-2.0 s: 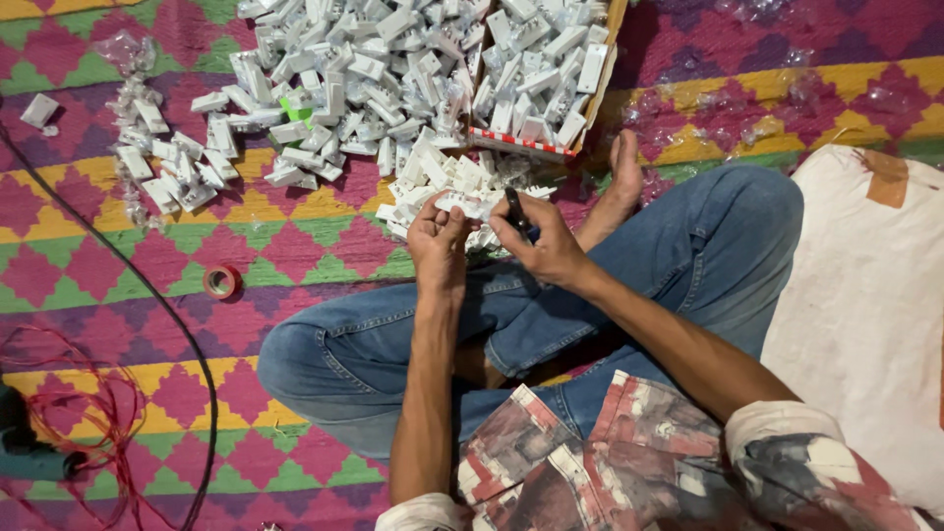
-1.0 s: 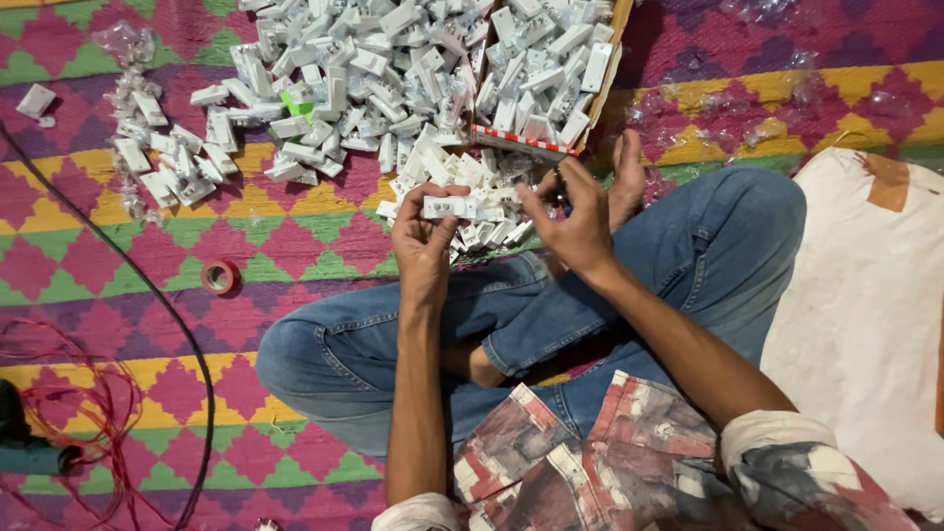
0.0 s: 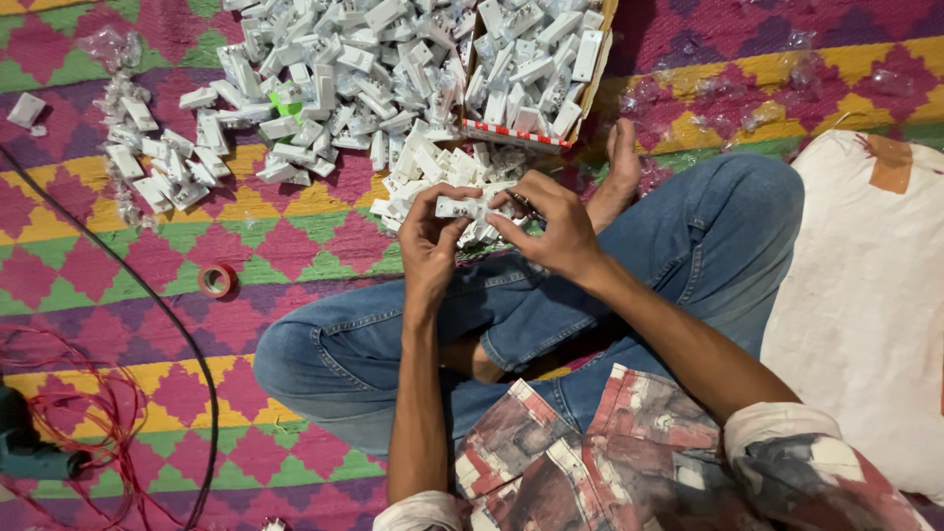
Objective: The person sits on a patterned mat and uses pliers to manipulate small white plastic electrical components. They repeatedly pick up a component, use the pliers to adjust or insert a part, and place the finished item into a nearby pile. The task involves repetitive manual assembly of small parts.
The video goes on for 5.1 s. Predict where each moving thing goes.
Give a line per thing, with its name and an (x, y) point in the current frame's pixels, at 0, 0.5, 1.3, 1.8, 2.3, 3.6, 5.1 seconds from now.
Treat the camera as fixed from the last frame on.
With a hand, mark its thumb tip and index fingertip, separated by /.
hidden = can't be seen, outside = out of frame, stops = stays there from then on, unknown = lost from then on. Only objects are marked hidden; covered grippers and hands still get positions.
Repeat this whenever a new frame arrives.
blue-handled pliers: (527, 207) (510, 199) (546, 183) (510, 219) (497, 234) (584, 160) (521, 209)
white plastic electrical component: (460, 208) (467, 209) (478, 213) (477, 227) (485, 235) (430, 227) (475, 227)
left hand: (466, 216)/(458, 194) (464, 221)/(464, 187) (492, 226)/(483, 187) (462, 202)/(485, 230) (470, 200)/(492, 223) (388, 193)/(442, 211) (453, 202)/(474, 226)
right hand: (493, 223)/(499, 203) (502, 214)/(510, 198) (504, 200)/(513, 186) (490, 236)/(487, 215) (500, 236)/(487, 215) (543, 163)/(558, 165) (491, 221)/(496, 225)

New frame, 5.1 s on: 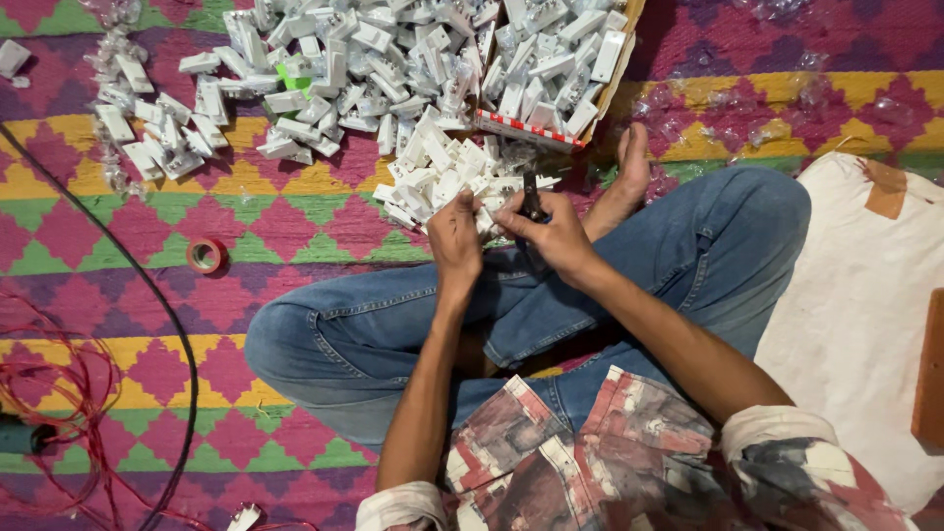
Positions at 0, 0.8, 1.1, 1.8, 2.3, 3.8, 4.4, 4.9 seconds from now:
blue-handled pliers: (531, 204) (539, 203) (543, 198) (628, 155) (583, 177) (563, 162) (557, 200) (534, 212)
white plastic electrical component: (482, 218) (497, 209) (494, 213) (416, 192) (423, 179) hidden hidden hidden
left hand: (463, 191)/(479, 218) (509, 200)/(501, 204) (483, 189)/(504, 201) (392, 179)/(417, 177) (403, 173)/(419, 161) (434, 205)/(414, 194) (312, 165)/(304, 160) (419, 175)/(405, 160)
right hand: (501, 214)/(504, 218) (514, 199)/(514, 207) (519, 195)/(516, 203) (650, 106)/(635, 117) (579, 142)/(569, 136) (542, 179)/(541, 182) (547, 208)/(546, 180) (537, 223)/(522, 176)

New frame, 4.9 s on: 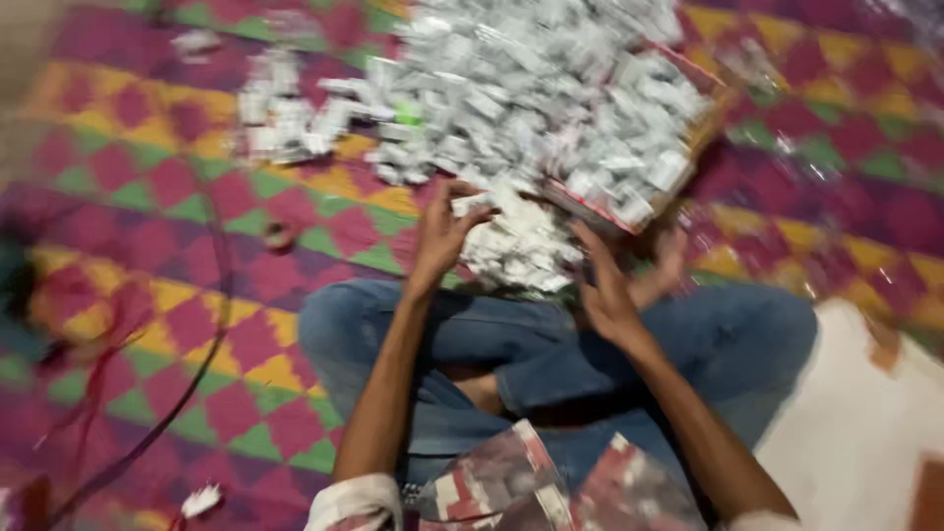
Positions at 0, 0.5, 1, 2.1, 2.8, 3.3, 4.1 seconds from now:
blue-handled pliers: (586, 268) (584, 234) (577, 252) (580, 234) (571, 257) (571, 262) (566, 248)
white plastic electrical component: (470, 204) (522, 223) (527, 225) (520, 217) (533, 224) (543, 232) (525, 220)
left hand: (490, 213)/(480, 198) (523, 226)/(529, 212) (526, 231)/(532, 214) (520, 221)/(512, 202) (515, 231)/(528, 219) (526, 238)/(538, 231) (514, 224)/(517, 208)
right hand: (586, 280)/(582, 234) (592, 272)/(577, 208) (587, 276)/(572, 218) (575, 248)/(584, 224) (584, 281)/(570, 229) (572, 277)/(568, 238) (561, 258)/(565, 249)

